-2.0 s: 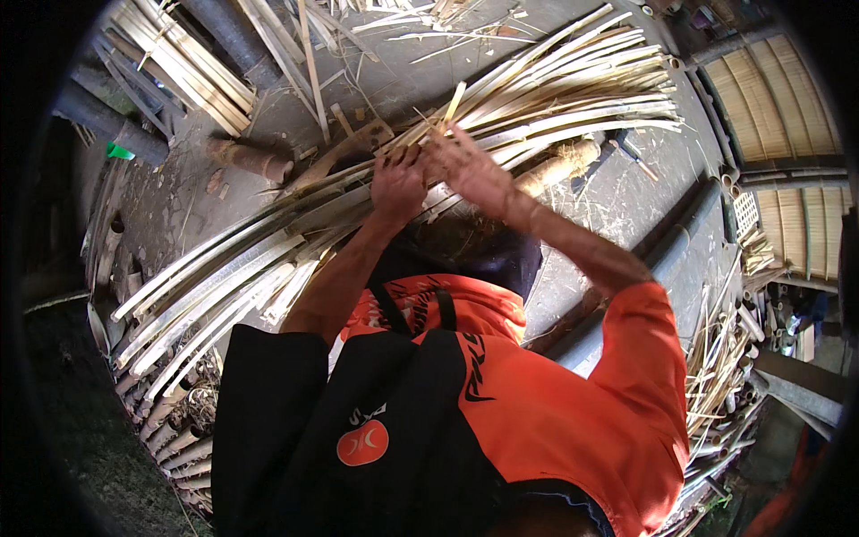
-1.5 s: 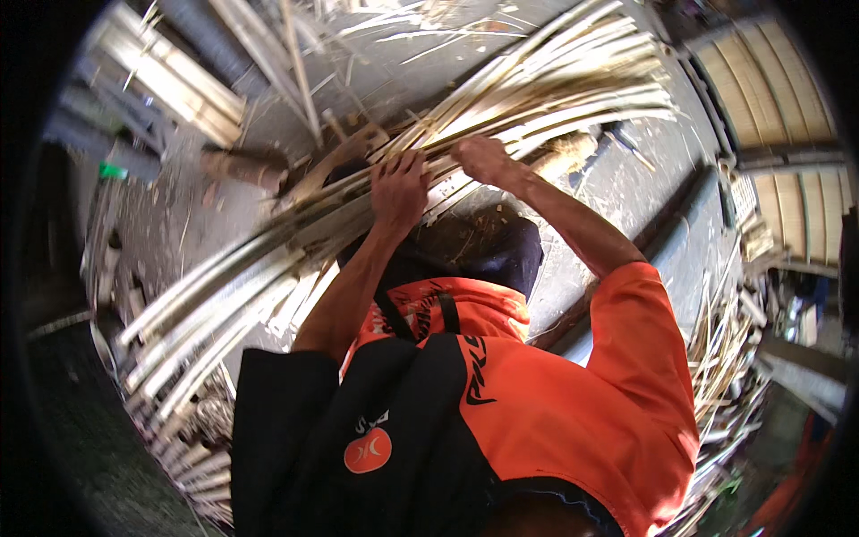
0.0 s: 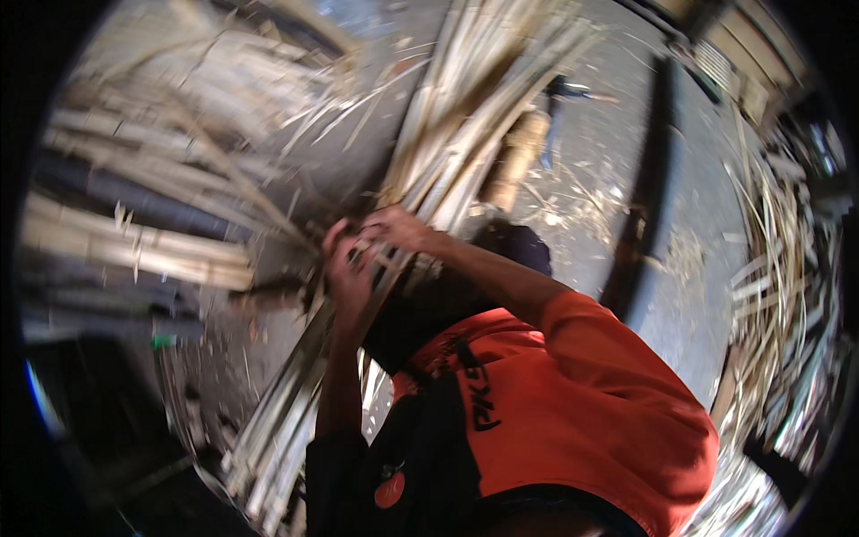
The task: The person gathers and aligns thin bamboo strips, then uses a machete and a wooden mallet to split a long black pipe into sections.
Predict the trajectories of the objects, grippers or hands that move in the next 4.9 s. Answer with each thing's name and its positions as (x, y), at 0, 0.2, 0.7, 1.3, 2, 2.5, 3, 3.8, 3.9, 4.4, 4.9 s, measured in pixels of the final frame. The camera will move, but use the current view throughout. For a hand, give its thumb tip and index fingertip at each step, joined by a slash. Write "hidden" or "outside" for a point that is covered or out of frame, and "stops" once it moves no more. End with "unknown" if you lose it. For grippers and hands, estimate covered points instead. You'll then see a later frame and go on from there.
bundle of long bamboo strips: (389, 248) (381, 261) (378, 259) (380, 264) (378, 269) (385, 263) (422, 216) stops
short thin bamboo tie strip: (362, 243) (377, 245) (370, 242) (374, 248) (366, 241) (401, 244) (484, 266) hidden hidden hidden hidden
long thin bamboo tie strip: hidden hidden hidden hidden hidden hidden (331, 122) (365, 101) (371, 95) (405, 75) (468, 139)
left hand: (377, 246)/(366, 244) (384, 245)/(375, 242) (395, 278)/(371, 241) (400, 262)/(378, 254) (395, 252)/(380, 247) (406, 252)/(381, 239) (323, 230)/(316, 223) (367, 270)/(339, 245) (368, 270)/(340, 246) (363, 268)/(336, 243) (363, 167)/(367, 181)
right hand: (367, 241)/(364, 232) (380, 254)/(371, 244) (372, 262)/(368, 250) (371, 260)/(369, 254) (387, 252)/(362, 256) (404, 242)/(417, 235) (511, 228)/(507, 212) (361, 152)/(367, 143) (374, 148)/(379, 140) (542, 128)/(532, 128) (472, 309)/(451, 291)

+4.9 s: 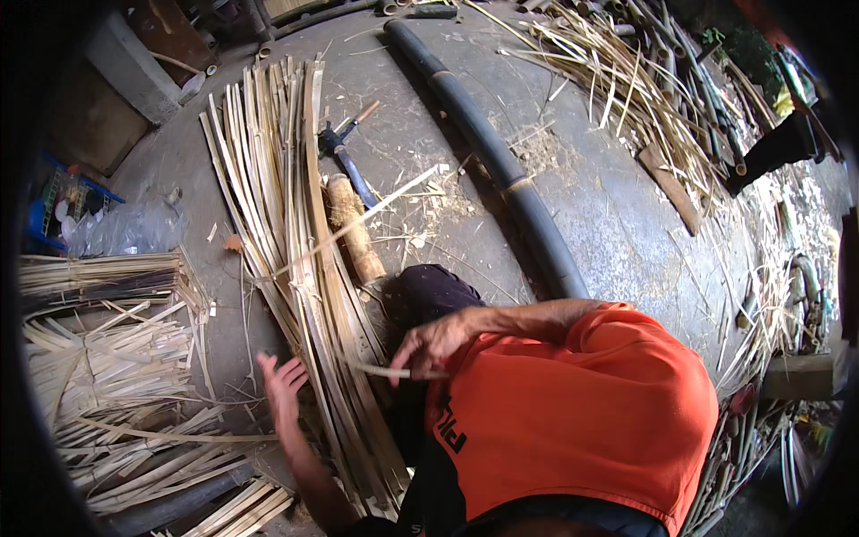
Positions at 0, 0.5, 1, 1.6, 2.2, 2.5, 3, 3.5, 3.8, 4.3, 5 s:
bundle of long bamboo strips: (336, 349) (336, 349) (336, 349) (336, 349) (336, 349) (336, 349) (336, 349) (338, 388) (345, 401) stops
long thin bamboo tie strip: (289, 289) (310, 317) (349, 288) (371, 335) (368, 392) (316, 390) (301, 386) (304, 381) (308, 407) (313, 379) (312, 414)
left hand: (260, 356)/(274, 357) (332, 315)/(324, 307) (329, 245)/(310, 235) (281, 368)/(282, 376) (270, 383)/(280, 381) (286, 367)/(294, 362) (315, 358)/(310, 352) (325, 360)/(311, 364) (345, 368)/(322, 377) (339, 367)/(320, 375) (345, 368)/(309, 391)
right hand: (422, 381)/(397, 383) (384, 266)/(385, 245) (400, 272)/(390, 296) (413, 345)/(402, 346) (416, 359)/(408, 359) (316, 363)/(319, 369) (304, 359)/(303, 354) (309, 344)/(299, 339) (319, 362)/(313, 350) (322, 337)/(321, 323) (308, 387)/(312, 370)

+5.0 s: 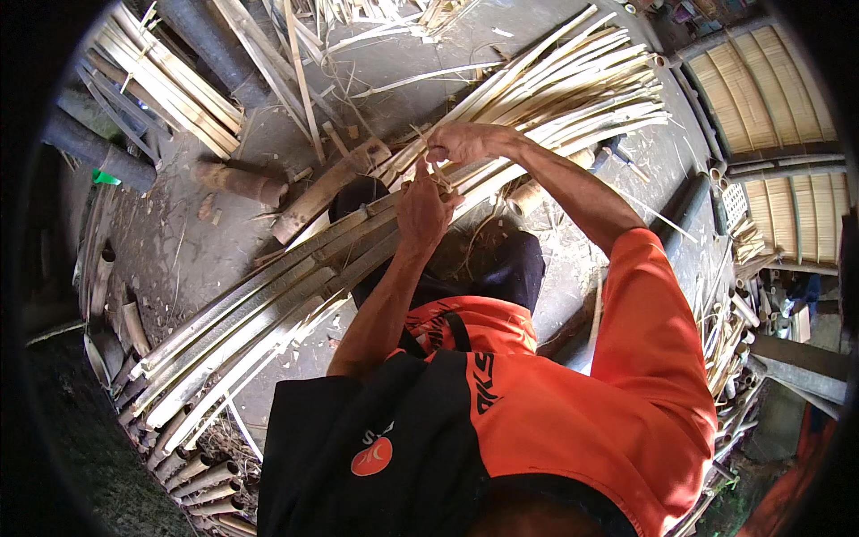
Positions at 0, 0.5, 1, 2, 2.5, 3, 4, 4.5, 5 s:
bundle of long bamboo strips: (427, 204) (423, 201) (421, 191) (406, 200) (419, 193) (420, 200) (415, 212) (420, 185) (446, 155)
long thin bamboo tie strip: (440, 175) (453, 169) (452, 200) (429, 187) (442, 190) (471, 191) (446, 206) (433, 206) (468, 117)
left hand: (458, 199)/(423, 162) (445, 179)/(440, 174) (451, 179)/(458, 165) (429, 159)/(431, 151) (434, 162)/(439, 169) (459, 154)/(437, 176) (332, 319)/(301, 241) (330, 305)/(294, 259) (367, 209)/(347, 176)
right hand: (431, 161)/(446, 162) (454, 164)/(464, 162) (453, 196)/(450, 202) (515, 141)/(515, 136) (542, 107)/(560, 106) (492, 179)/(497, 165) (534, 184)/(529, 177) (565, 127)/(535, 125) (548, 141)/(544, 145)

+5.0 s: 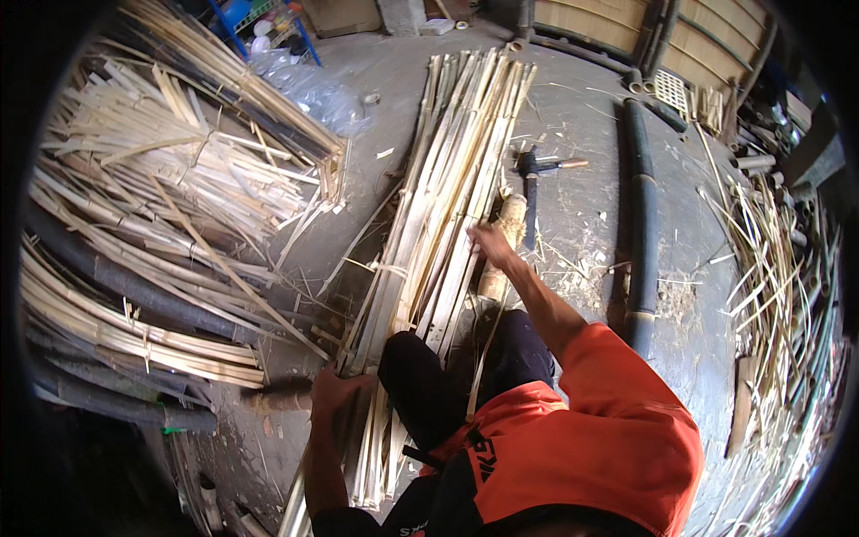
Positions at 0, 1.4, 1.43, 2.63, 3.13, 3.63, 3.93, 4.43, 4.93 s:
bundle of long bamboo strips: (416, 289) (425, 270) stops
black-handled machete: (530, 201) (530, 201) (530, 201) (530, 201) (560, 210) (629, 152) (568, 344) outside outside
left hand: (365, 388)/(341, 369) (343, 500)/(335, 485) (335, 501)/(325, 484) (565, 454)/(560, 474) (612, 425)/(618, 435) (575, 412)/(577, 399) outside outside outside
right hand: (464, 231)/(470, 231) outside outside (542, 187)/(532, 186) (587, 191)/(576, 184) (629, 182)/(605, 166) (477, 320)/(452, 305) outside outside

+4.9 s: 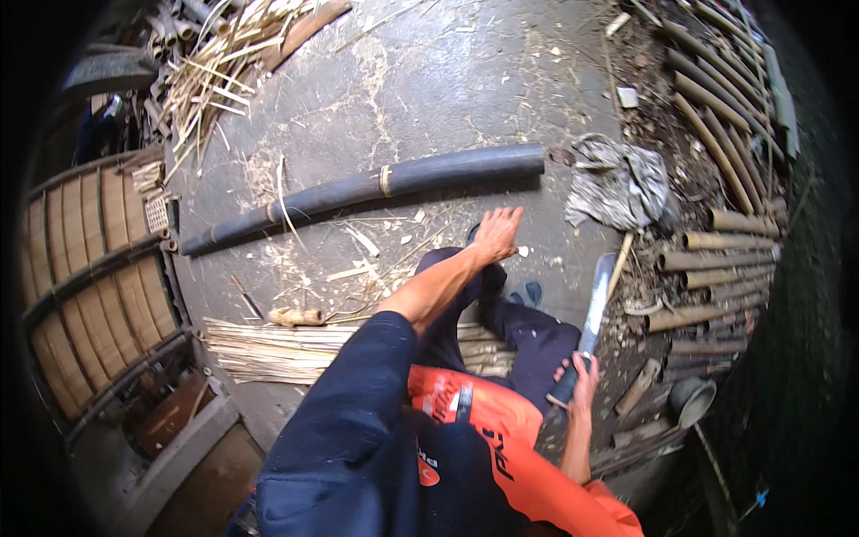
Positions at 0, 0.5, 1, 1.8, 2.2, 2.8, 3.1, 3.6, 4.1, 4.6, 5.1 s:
black-handled machete: (591, 329) (635, 258) (622, 192) (563, 124) (541, 117) (528, 126) (554, 115) (582, 144) (534, 124) (521, 129) (543, 106)
long black bamboo pole: (336, 195) (368, 178) (318, 181) (361, 159) (359, 168) (374, 178) (373, 169) (365, 165) (366, 171) (377, 184) (372, 171)
left hand: (517, 249)/(520, 206) (501, 172)/(506, 136) (485, 161)/(495, 111) (486, 142)/(492, 132) (488, 155)/(500, 135) (501, 167)/(504, 135) (505, 156)/(499, 122) (522, 112)/(501, 94) (504, 161)/(496, 122) (509, 173)/(502, 137) (498, 148)/(497, 122)
right hand: (576, 355)/(580, 355) (609, 290)/(614, 289) (596, 232)/(612, 222) (558, 184)/(577, 155) (551, 176)/(563, 147) (538, 162)/(544, 132) (557, 149)/(568, 119) (574, 199)/(596, 171) (543, 173)/(555, 138) (528, 156)/(534, 126) (545, 138)/(565, 115)

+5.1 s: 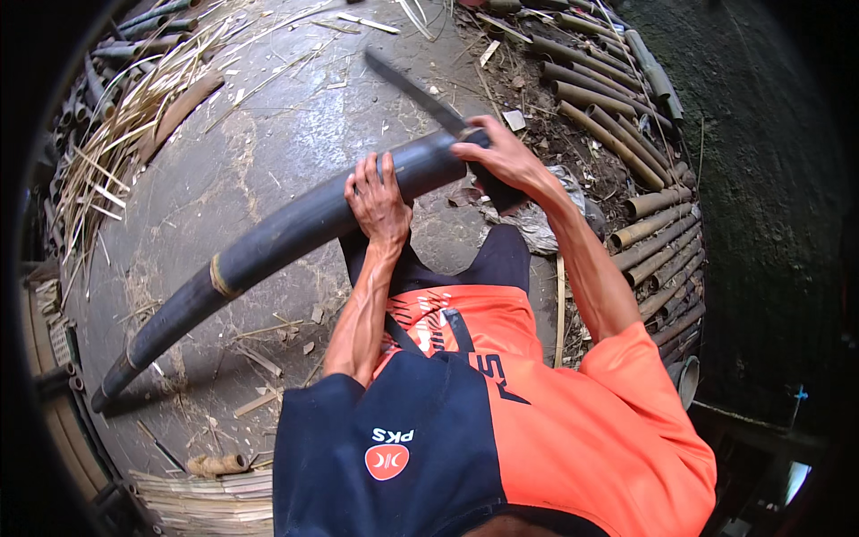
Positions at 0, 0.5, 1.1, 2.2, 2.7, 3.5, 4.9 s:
black-handled machete: (443, 117) (417, 128) (408, 134) (462, 119) (422, 118) (418, 131) (394, 163)
long black bamboo pole: (246, 262) (242, 263) (244, 267) (244, 259) (239, 270) (241, 273) (251, 293)
left hand: (394, 195)/(388, 155) (394, 205)/(370, 158) (399, 209)/(376, 163) (389, 200)/(374, 150) (380, 205)/(363, 162) (387, 212)/(365, 164) (400, 227)/(380, 188)
right hand: (455, 151)/(469, 124) (439, 187)/(444, 140) (430, 175)/(429, 136) (468, 204)/(478, 161) (439, 190)/(456, 152) (446, 204)/(457, 161) (417, 195)/(408, 163)

